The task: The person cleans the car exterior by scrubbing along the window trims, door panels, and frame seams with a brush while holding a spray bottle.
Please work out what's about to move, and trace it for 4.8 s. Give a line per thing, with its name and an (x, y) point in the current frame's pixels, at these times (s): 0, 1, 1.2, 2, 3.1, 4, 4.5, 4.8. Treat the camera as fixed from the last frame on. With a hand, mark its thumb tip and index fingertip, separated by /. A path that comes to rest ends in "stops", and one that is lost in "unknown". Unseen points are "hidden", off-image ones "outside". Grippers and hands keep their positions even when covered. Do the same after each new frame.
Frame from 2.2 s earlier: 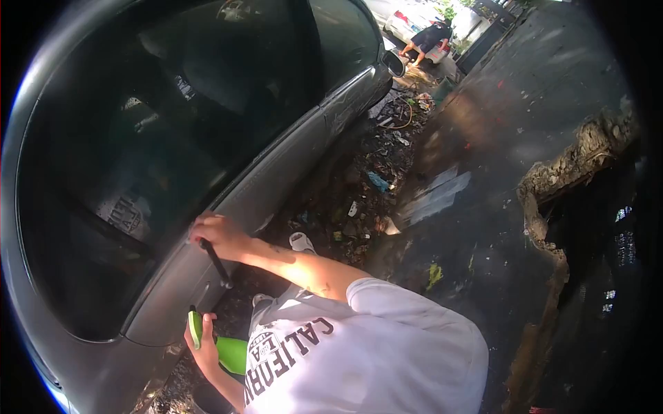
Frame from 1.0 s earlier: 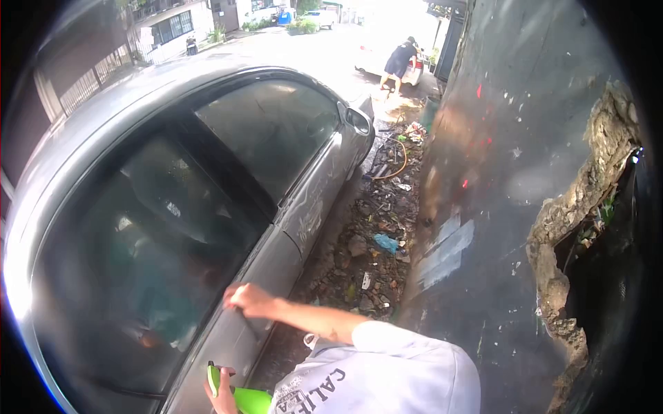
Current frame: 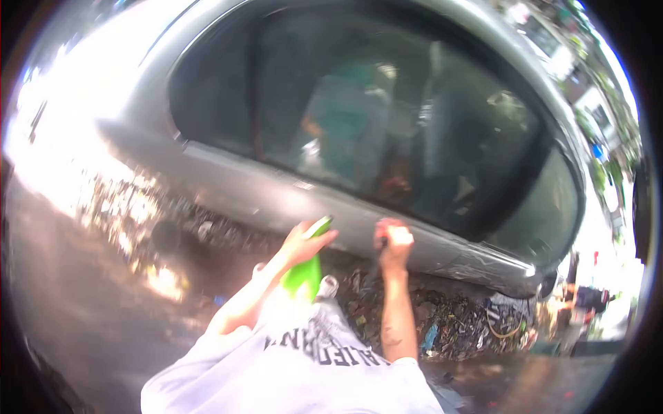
green spray bottle: (306, 267) (184, 211) (177, 212) (178, 234) (334, 281) (319, 280) (285, 273) (258, 252)
black detailing brush with red collar: (381, 248) (327, 218) (256, 199) (191, 184) (401, 263) (452, 266) (423, 262) (324, 235)
left hand: (334, 234)/(325, 240) (195, 171)/(195, 183) (184, 174)/(186, 185) (188, 196)/(192, 204) (360, 246)/(353, 251) (340, 245)/(335, 248) (300, 236)/(298, 241) (278, 215)/(277, 223)
right hand: (388, 230)/(382, 230) (318, 201)/(321, 195) (249, 178)/(249, 171) (201, 170)/(199, 166) (410, 253)/(412, 249) (446, 244)/(449, 239) (420, 242)/(420, 237) (328, 212)/(326, 203)

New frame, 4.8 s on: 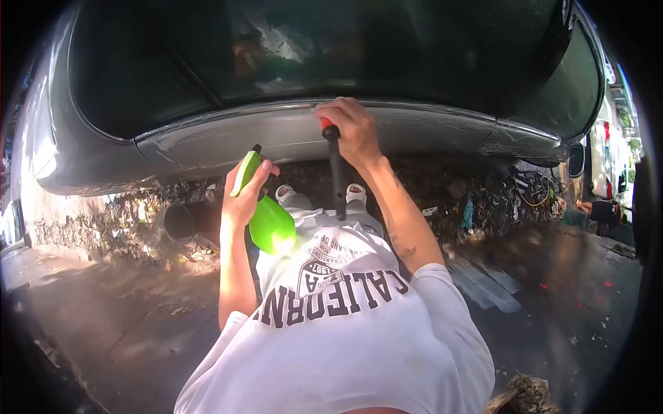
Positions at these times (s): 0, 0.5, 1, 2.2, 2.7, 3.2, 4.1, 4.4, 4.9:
green spray bottle: (265, 213) (186, 225) (166, 231) (167, 236) (165, 231) (163, 204) (275, 181) (267, 185) (201, 207)
black detailing brush with red collar: (334, 155) (196, 177) (145, 189) (190, 177) (238, 171) (319, 152) (473, 168) (472, 161) (370, 142)
left hand: (267, 159)/(270, 166) (186, 179)/(192, 186) (159, 187)/(169, 196) (161, 197)/(168, 199) (159, 190)/(168, 193) (145, 161)/(154, 171) (240, 134)/(252, 145) (223, 139)/(238, 149) (169, 168)/(182, 170)
right hand: (327, 125)/(320, 116) (203, 145)/(191, 139) (158, 158)/(145, 154) (182, 143)/(172, 142) (229, 133)/(218, 130) (302, 126)/(297, 122) (452, 149)/(454, 142) (452, 145)/(458, 136) (346, 124)/(345, 114)

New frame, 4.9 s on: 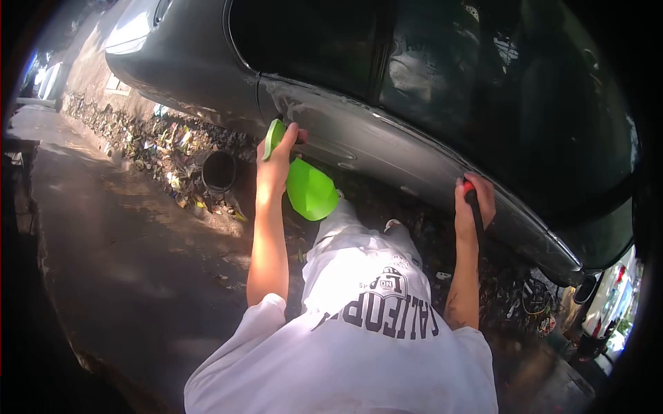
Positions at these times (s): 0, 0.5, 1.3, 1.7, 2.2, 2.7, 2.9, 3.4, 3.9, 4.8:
green spray bottle: (302, 179) (251, 207) (262, 202) (300, 217) (410, 241) (477, 258) (502, 260) (500, 249) (439, 231) (430, 231)
black detailing brush with red collar: (474, 207) (303, 144) (367, 156) (503, 213) (541, 241) (546, 248) (540, 276) (534, 287) (505, 220) (530, 236)
left hand: (293, 124)/(301, 133) (251, 164)/(257, 168) (280, 163)/(282, 172) (310, 170)/(312, 178) (433, 202)/(423, 205) (499, 230)/(485, 228) (523, 243)/(515, 242) (524, 219)/(514, 225) (468, 198)/(458, 201) (455, 188)/(451, 189)
right hand: (462, 182)/(468, 175) (304, 111)/(293, 102) (362, 121)/(361, 113) (492, 190)/(497, 187) (541, 224)/(545, 224) (548, 237)/(553, 237) (542, 260)/(543, 261) (547, 283)/(538, 266) (500, 191)/(506, 188) (532, 217)/(537, 219)

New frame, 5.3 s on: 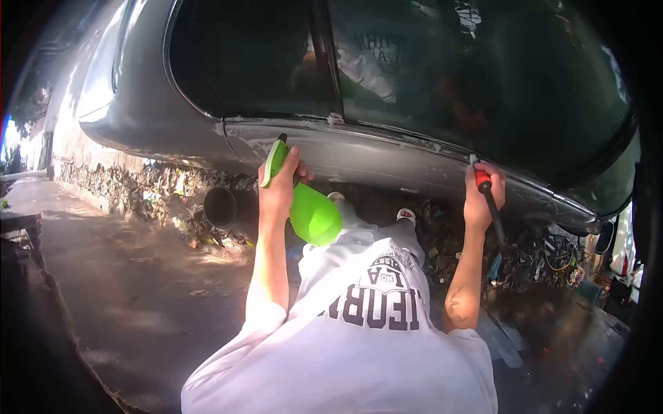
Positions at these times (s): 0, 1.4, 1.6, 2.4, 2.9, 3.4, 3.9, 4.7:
green spray bottle: (307, 203) (209, 208) (222, 216) (368, 237) (348, 228) (294, 221) (240, 237) (209, 222)
black detailing brush with red collar: (489, 201) (366, 184) (208, 174) (499, 201) (518, 231) (387, 222) (342, 211) (302, 211)
left hand: (296, 148)/(304, 160) (227, 166)/(231, 171) (238, 176)/(238, 181) (397, 195)/(389, 194) (320, 188)/(327, 195) (286, 182)/(288, 187) (257, 208)/(255, 208) (227, 203)/(226, 201)
right hand: (471, 169)/(477, 166) (358, 148)/(357, 141) (221, 144)/(212, 137) (492, 171)/(497, 170) (507, 209)/(509, 204) (361, 206)/(364, 194) (324, 175)/(331, 178) (290, 167)/(298, 174)

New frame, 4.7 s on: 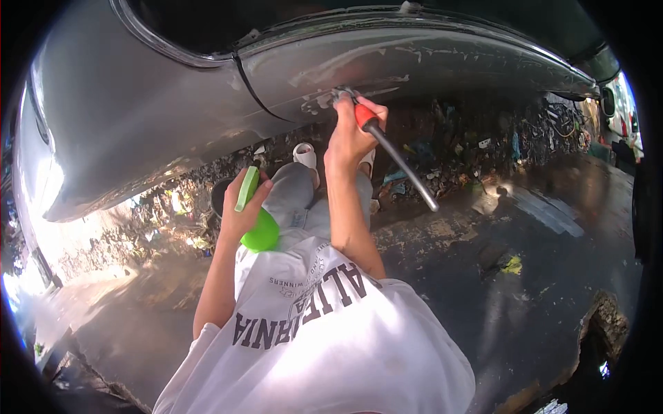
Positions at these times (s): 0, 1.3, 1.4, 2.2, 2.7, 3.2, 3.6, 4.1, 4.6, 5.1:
green spray bottle: (257, 220) (219, 229) (219, 228) (224, 220) (226, 218) (238, 218) (244, 220) (249, 218) (242, 224) (229, 216)
black detailing brush with red collar: (385, 144) (325, 165) (333, 175) (400, 145) (397, 132) (417, 136) (414, 142) (382, 145) (370, 151) (324, 165)
left hand: (270, 184)/(263, 182) (246, 206)/(240, 197) (245, 205)/(239, 197) (254, 200)/(250, 191) (254, 198)/(249, 188) (266, 200)/(261, 192) (271, 205)/(268, 196) (275, 203)/(272, 193) (270, 209)/(267, 199) (254, 196)/(249, 187)
right hand: (344, 95)/(357, 101) (309, 125)/(319, 131) (312, 126)/(323, 132) (362, 95)/(371, 93) (386, 88)/(394, 86) (406, 89)/(415, 91) (395, 93)/(402, 95) (364, 98)/(372, 99) (355, 104)/(362, 106) (295, 118)/(302, 118)

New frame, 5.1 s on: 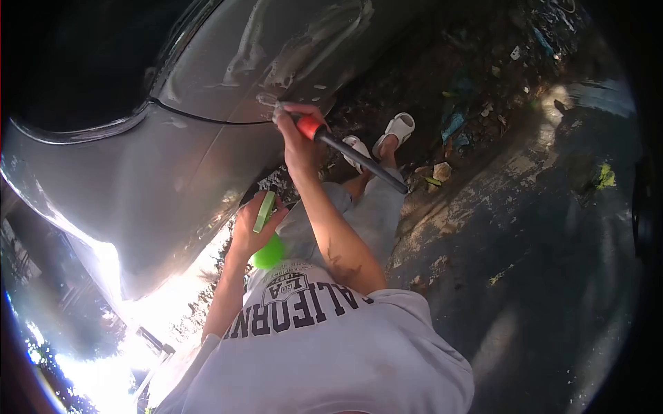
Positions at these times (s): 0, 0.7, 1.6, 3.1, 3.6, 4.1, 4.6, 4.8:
green spray bottle: (266, 242) (265, 248) (261, 247) (291, 220) (288, 226) (280, 233) (276, 242) (274, 245)
black detailing brush with red collar: (338, 146) (302, 170) (380, 80) (404, 82) (416, 71) (402, 83) (336, 144) (329, 144)
left hand: (284, 213)/(276, 205) (285, 220)/(277, 212) (282, 215)/(272, 204) (317, 193)/(309, 185) (315, 199)/(307, 190) (303, 207)/(295, 197) (295, 213)/(287, 204) (294, 215)/(286, 202)
right hand: (277, 114)/(285, 110) (274, 118)/(273, 111) (307, 54)/(313, 52) (352, 52)/(358, 47) (361, 39)/(371, 34) (341, 52)/(346, 51) (282, 110)/(289, 109) (276, 107)/(284, 103)

